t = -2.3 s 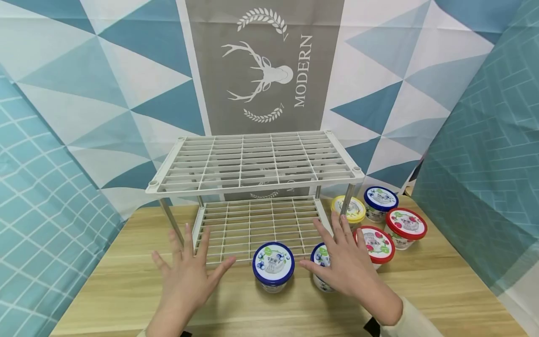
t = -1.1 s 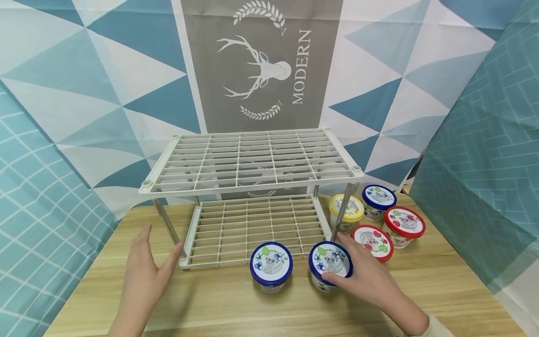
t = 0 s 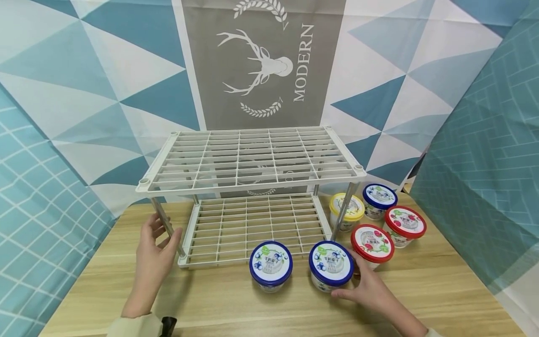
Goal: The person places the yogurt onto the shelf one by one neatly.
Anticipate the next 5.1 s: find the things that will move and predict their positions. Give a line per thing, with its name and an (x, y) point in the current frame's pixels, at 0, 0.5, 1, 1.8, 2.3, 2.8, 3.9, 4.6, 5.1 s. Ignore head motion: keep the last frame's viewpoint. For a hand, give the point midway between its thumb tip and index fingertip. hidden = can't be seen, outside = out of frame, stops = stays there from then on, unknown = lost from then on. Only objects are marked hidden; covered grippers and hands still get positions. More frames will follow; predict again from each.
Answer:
blue-lidded yogurt tub: (330, 267) (331, 266) (331, 266) (329, 265) (330, 263) (330, 261) (327, 250) (320, 241) (315, 232)

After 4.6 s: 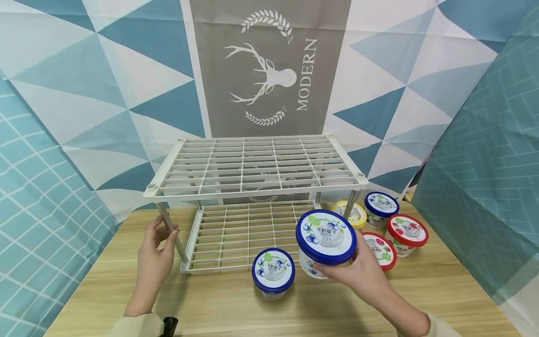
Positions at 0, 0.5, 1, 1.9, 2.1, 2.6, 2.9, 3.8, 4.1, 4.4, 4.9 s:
blue-lidded yogurt tub: (324, 244) (319, 234) (310, 223) (286, 190) (282, 185) (269, 172) (259, 165) (243, 158) (238, 157) (233, 157) (226, 158)
right hand: (324, 242) (318, 230) (308, 218) (284, 186) (279, 180) (265, 165) (254, 157) (240, 151) (235, 151) (230, 150) unknown

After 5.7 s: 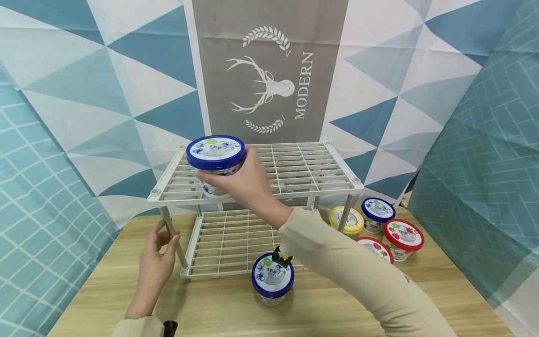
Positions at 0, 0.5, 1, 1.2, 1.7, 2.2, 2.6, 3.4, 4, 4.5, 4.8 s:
right hand: (214, 158) (211, 158) (210, 159) (209, 158) (209, 159) (214, 164) (228, 167) (269, 191) (300, 227) (311, 255) (310, 268)

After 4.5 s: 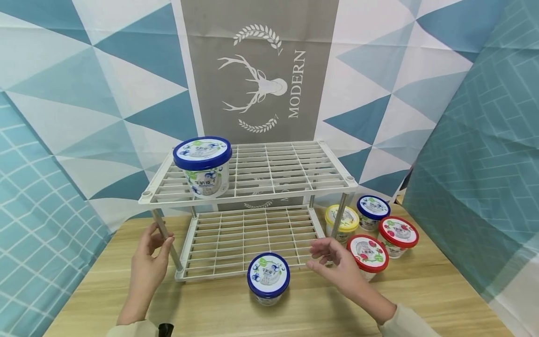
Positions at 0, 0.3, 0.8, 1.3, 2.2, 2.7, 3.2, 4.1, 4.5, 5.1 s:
blue-lidded yogurt tub: (269, 278) (269, 278) (269, 278) (269, 278) (269, 277) (269, 278) (270, 276) (282, 265) (283, 262) (288, 252)
right hand: (306, 254) (306, 267) (292, 278) (277, 282) (268, 284) (264, 282) (266, 280) (279, 266) (281, 263) (285, 253)

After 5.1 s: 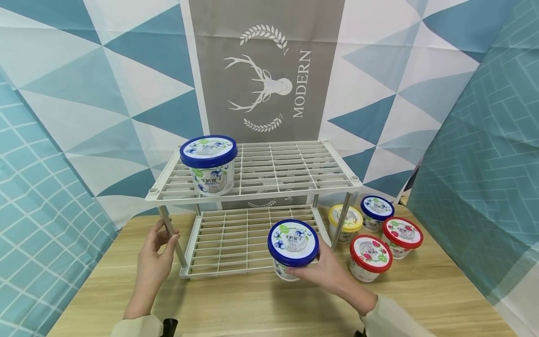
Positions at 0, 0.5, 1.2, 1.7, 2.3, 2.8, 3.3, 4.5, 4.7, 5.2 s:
blue-lidded yogurt tub: (292, 250) (290, 244) (293, 238) (292, 232) (292, 226) (293, 222) (291, 217) (287, 199) (288, 197) (287, 186)
right hand: (288, 252) (287, 244) (289, 236) (289, 231) (288, 224) (288, 221) (286, 216) (282, 196) (283, 194) (282, 183)

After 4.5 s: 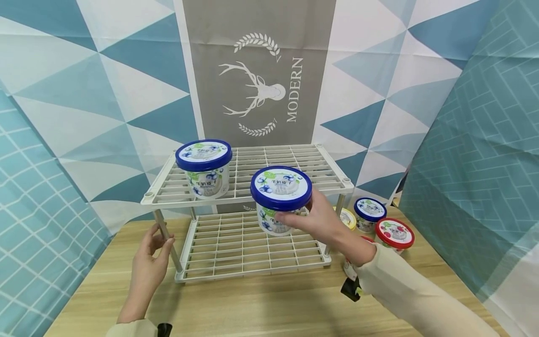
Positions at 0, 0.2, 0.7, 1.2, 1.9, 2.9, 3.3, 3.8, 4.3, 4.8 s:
blue-lidded yogurt tub: (280, 200) (282, 198) (281, 187) (277, 179) (272, 171) (263, 164) stops
right hand: (276, 197) (277, 195) (276, 185) (274, 176) (268, 169) (259, 163) stops

